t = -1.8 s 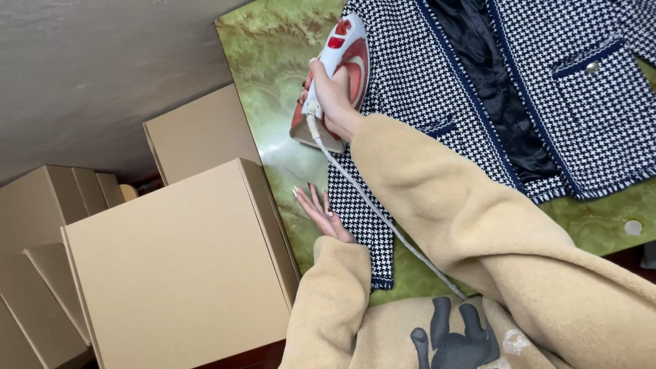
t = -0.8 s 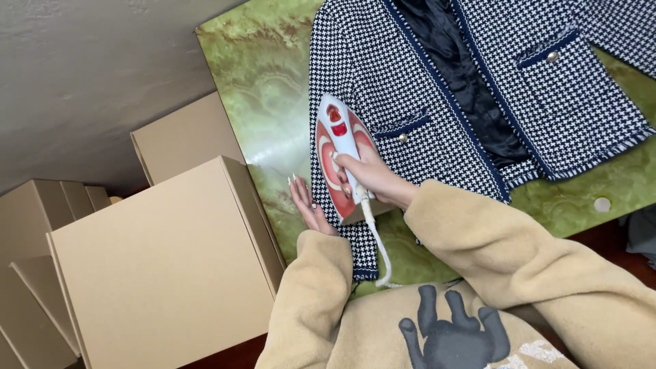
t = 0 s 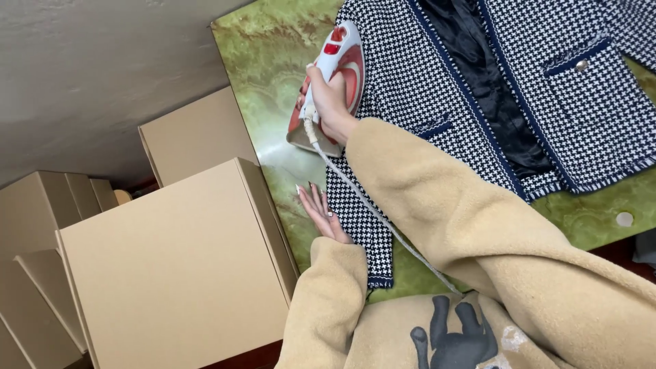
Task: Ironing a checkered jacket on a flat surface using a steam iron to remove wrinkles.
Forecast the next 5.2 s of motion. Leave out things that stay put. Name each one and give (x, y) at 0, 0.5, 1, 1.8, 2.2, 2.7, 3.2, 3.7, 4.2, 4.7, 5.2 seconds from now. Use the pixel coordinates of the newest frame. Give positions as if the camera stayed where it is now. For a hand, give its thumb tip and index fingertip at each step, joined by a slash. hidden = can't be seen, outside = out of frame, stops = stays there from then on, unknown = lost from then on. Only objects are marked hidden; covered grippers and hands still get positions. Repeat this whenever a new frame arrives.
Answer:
red and white steam iron: (328, 89) (344, 149) (348, 146) (355, 161) (383, 239) (378, 207) (388, 265) (393, 282) (370, 268) (409, 291) (391, 284)
left hand: (327, 214)/(298, 192) (323, 213)/(290, 191) (330, 212)/(299, 189) (370, 266)/(341, 243) (372, 259)/(341, 243) (369, 277)/(335, 274) (362, 287)/(334, 278) (360, 283)/(337, 268) (366, 285)/(334, 278) (360, 284)/(330, 278) (361, 284)/(328, 270)
right hand: (307, 69)/(314, 78) (332, 138)/(334, 140) (338, 140)/(339, 141) (348, 153)/(352, 154) (383, 243)/(379, 239) (371, 205)/(371, 200) (395, 267)/(380, 257) (410, 284)/(404, 276) (370, 264)/(367, 261) (424, 292)/(414, 286) (393, 288)/(389, 281)

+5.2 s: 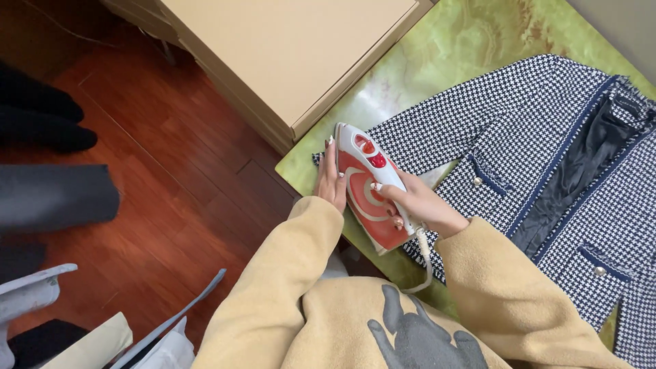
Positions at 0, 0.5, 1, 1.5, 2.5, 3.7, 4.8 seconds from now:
red and white steam iron: (375, 188) (420, 154) (379, 180) (439, 132) (490, 67) (497, 137) (584, 96)
left hand: (340, 176)/(331, 144) (356, 176)/(343, 148) (344, 146)/(338, 118) (377, 167)/(375, 143) (378, 129)/(377, 104) (389, 155)/(390, 131) (485, 129)/(500, 104)
right hand: (376, 188)/(373, 187) (429, 146)/(427, 153) (382, 182)/(383, 183) (450, 116)/(446, 125) (512, 36)/(502, 48) (520, 121)/(510, 128) (598, 88)/(590, 95)

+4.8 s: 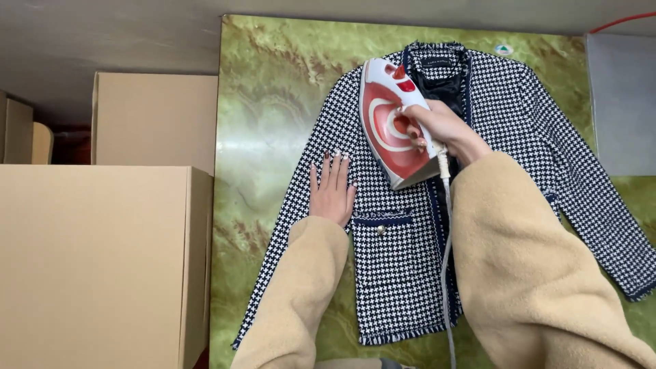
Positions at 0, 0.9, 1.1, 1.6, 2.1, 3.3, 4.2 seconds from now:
red and white steam iron: (400, 123) (409, 147) (400, 114) (400, 109) (421, 191) (398, 99) (410, 141)
left hand: (355, 186)/(348, 158) (355, 185)/(346, 157) (355, 185)/(347, 158) (354, 183)/(346, 158) (349, 184)/(340, 157) (350, 194)/(355, 169) (357, 198)/(354, 171)
right hand: (403, 112)/(403, 117) (418, 143)/(418, 147) (408, 104)/(409, 110) (402, 93)/(405, 98) (440, 188)/(436, 190) (403, 85)/(408, 93) (421, 137)/(419, 141)

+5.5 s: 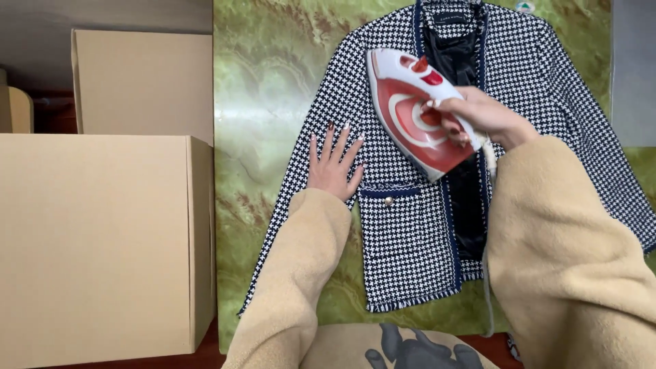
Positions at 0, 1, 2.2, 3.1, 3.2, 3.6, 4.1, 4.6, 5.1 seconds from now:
red and white steam iron: (420, 113) (358, 185) (389, 185) (403, 68) (405, 78) (417, 121) (406, 80) (385, 157) (406, 75)
left hand: (362, 165)/(363, 140) (302, 190)/(282, 158) (319, 169)/(317, 151) (358, 159)/(358, 134) (357, 159)/(358, 133) (357, 158)/(358, 132) (356, 158)/(358, 133) (345, 156)/(340, 126) (357, 162)/(358, 135)
right hand: (437, 107)/(434, 111) (361, 188)/(360, 188) (404, 186)/(401, 184) (411, 52)/(413, 56) (413, 65)/(412, 72) (434, 117)/(432, 122) (414, 60)/(413, 65) (391, 151)/(392, 160) (414, 60)/(416, 70)

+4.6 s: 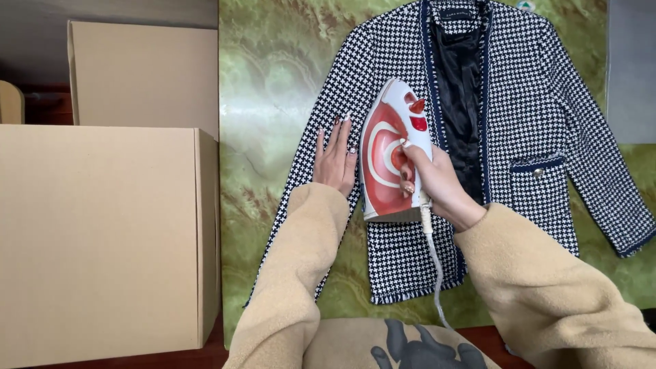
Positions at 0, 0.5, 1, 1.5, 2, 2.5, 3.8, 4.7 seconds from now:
red and white steam iron: (396, 152) (416, 70) (444, 138) (471, 230) (420, 205) (424, 263) (461, 224) (571, 221)
left hand: (354, 151)/(348, 120) (365, 156)/(366, 130) (373, 165)/(366, 131) (374, 163)/(368, 132) (363, 157)/(369, 138) (363, 158)/(368, 138) (408, 197)/(399, 168) (454, 195)/(442, 161)
right hand: (402, 145)/(402, 154) (425, 55)/(426, 65) (456, 138)/(462, 143) (496, 237)/(485, 240) (436, 200)/(429, 203) (436, 287)/(428, 280) (467, 224)/(460, 223) (584, 221)/(571, 220)

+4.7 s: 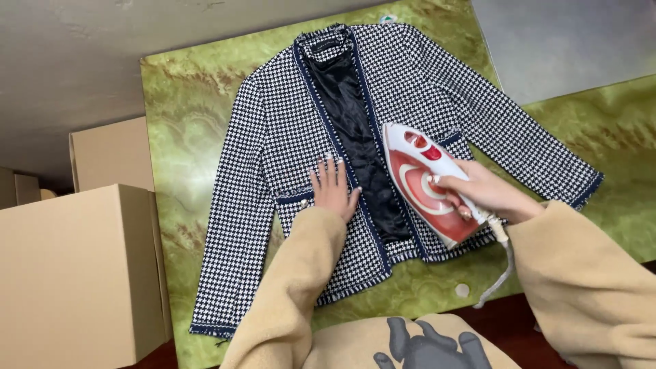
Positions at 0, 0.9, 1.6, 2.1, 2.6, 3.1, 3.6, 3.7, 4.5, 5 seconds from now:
red and white steam iron: (430, 184) (389, 42) (406, 95) (379, 40) (410, 99) (392, 67) (386, 42) (394, 61) (388, 51) (406, 78)
left hand: (361, 190)/(341, 162) (397, 160)/(376, 132) (395, 162)/(372, 132) (396, 162)/(373, 132) (396, 163)/(372, 134) (397, 164)/(374, 135) stops
right hand: (437, 181)/(435, 184) (385, 29)/(387, 37) (407, 86)/(409, 94) (376, 17)/(379, 28) (411, 90)/(414, 99) (389, 52)/(391, 62) (380, 26)/(383, 36) (391, 48)/(394, 60) (383, 35)/(382, 44) (400, 66)/(400, 75)

